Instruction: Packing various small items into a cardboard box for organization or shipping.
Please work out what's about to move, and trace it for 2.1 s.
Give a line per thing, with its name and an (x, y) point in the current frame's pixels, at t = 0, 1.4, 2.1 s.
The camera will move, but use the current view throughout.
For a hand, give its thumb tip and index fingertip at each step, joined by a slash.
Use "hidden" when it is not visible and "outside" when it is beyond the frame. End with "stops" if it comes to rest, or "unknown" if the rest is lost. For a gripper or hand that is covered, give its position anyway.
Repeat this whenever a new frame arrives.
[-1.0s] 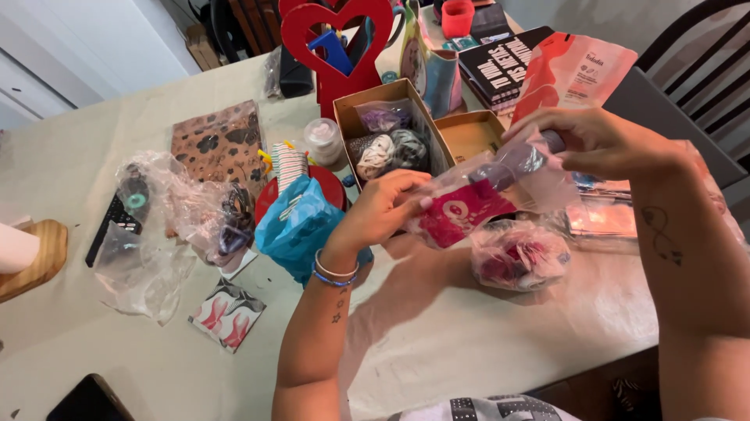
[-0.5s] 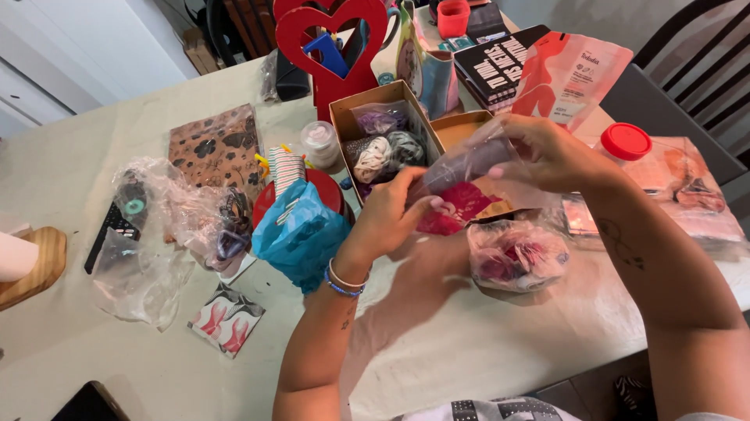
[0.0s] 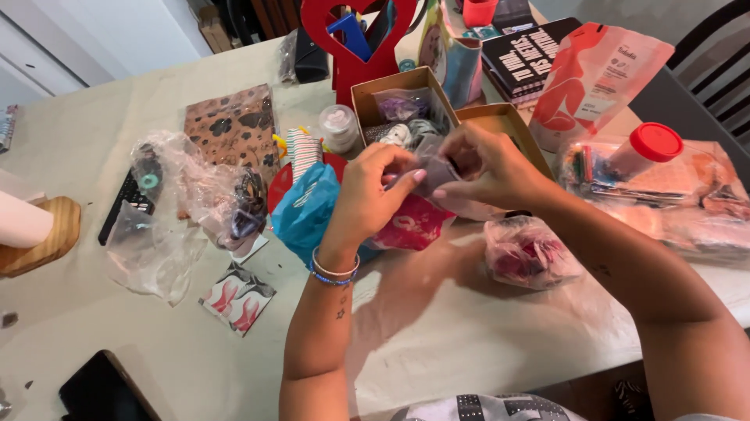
clear plastic bag with pink packet and purple item: (422, 201) (426, 214) (407, 234)
left hand: (427, 172)/(420, 162) (428, 170)/(427, 173) (406, 230)/(394, 224)
right hand: (434, 197)/(437, 153) (439, 212)/(453, 210) (406, 231)/(423, 228)

